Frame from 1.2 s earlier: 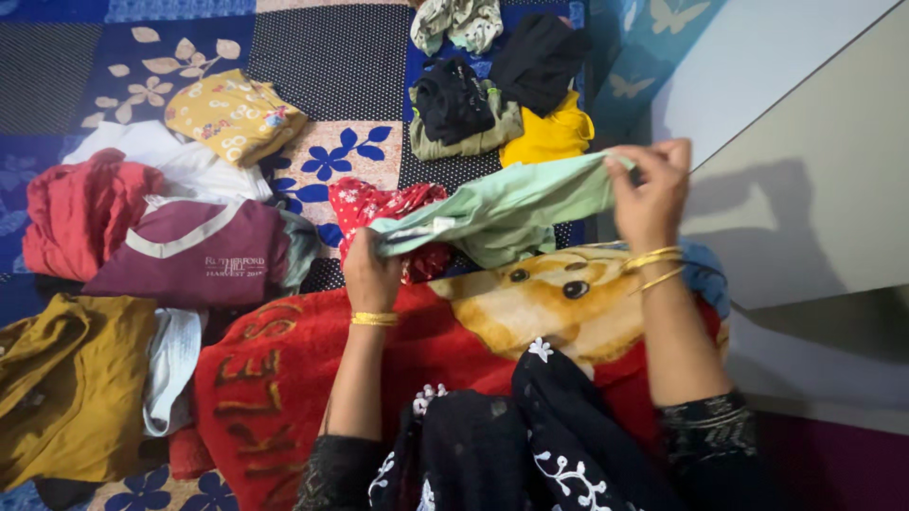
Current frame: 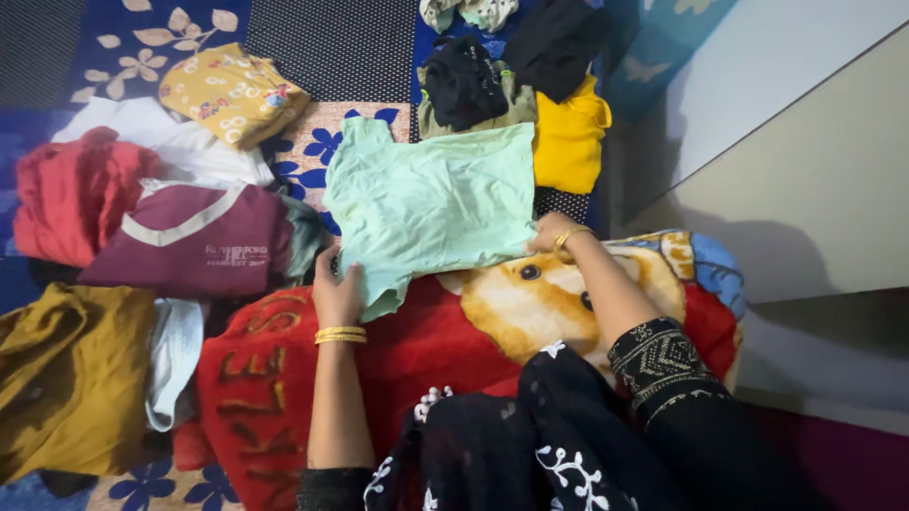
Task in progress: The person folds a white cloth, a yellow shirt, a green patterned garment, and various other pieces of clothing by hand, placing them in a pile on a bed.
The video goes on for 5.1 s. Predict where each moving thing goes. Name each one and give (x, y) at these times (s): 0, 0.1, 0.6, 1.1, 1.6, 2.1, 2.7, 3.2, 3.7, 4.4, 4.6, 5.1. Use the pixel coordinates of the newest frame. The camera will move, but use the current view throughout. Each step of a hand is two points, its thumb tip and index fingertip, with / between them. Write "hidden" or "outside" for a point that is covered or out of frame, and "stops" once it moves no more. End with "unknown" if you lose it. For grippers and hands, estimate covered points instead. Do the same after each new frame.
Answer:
mint green T-shirt: (430, 203) (433, 201) (443, 201) (411, 69) (448, 233) (459, 176) (461, 207) (457, 196) (460, 194) (453, 206) (457, 210) (445, 212)
left hand: (355, 266)/(338, 248) (353, 266)/(348, 250) (341, 270)/(351, 255) (243, 122)/(254, 94) (359, 298)/(365, 298) (325, 198)/(331, 177) (369, 284)/(385, 266) (353, 216)/(359, 212) (372, 218)/(359, 192) (387, 166)/(371, 157) (391, 166)/(360, 152) (351, 148)/(334, 142)
right hand: (525, 247)/(540, 235) (533, 215)/(545, 209) (553, 183)/(561, 164) (603, 57)/(606, 44) (591, 261)/(592, 251) (577, 138)/(574, 133) (593, 209)/(596, 210) (562, 172)/(571, 168) (558, 180)/(558, 168) (527, 186)/(522, 158) (533, 179)/(533, 145) (546, 177)/(549, 168)

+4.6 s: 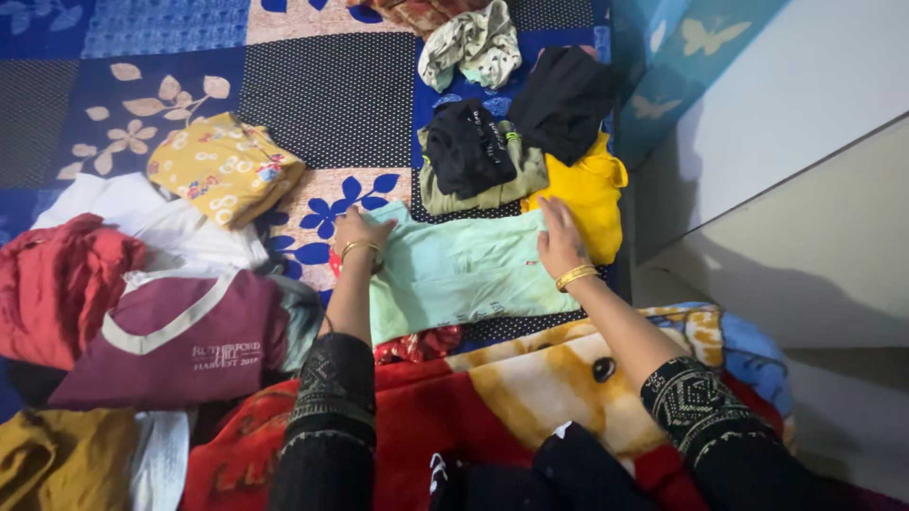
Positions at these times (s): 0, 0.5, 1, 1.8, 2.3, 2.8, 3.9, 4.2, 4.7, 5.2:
mint green T-shirt: (462, 267) (450, 278) (460, 281) (465, 279) (469, 283) (399, 285) (408, 286) (452, 370) (382, 142) (398, 187)
left hand: (388, 220)/(353, 205) (344, 212)/(324, 209) (398, 308)/(377, 289) (434, 286)/(442, 252) (492, 306)/(467, 258) (489, 321)/(457, 294) (440, 309)/(429, 284) (442, 332)/(448, 324) (366, 310)/(350, 303) (370, 306)/(349, 297)
right hand: (544, 232)/(543, 198) (558, 233)/(561, 224) (565, 266)/(573, 265) (572, 251)/(586, 250) (571, 252)/(585, 248) (416, 272)/(415, 252) (445, 304)/(437, 276) (451, 373)/(428, 306) (423, 175)/(399, 147) (444, 277)/(432, 252)

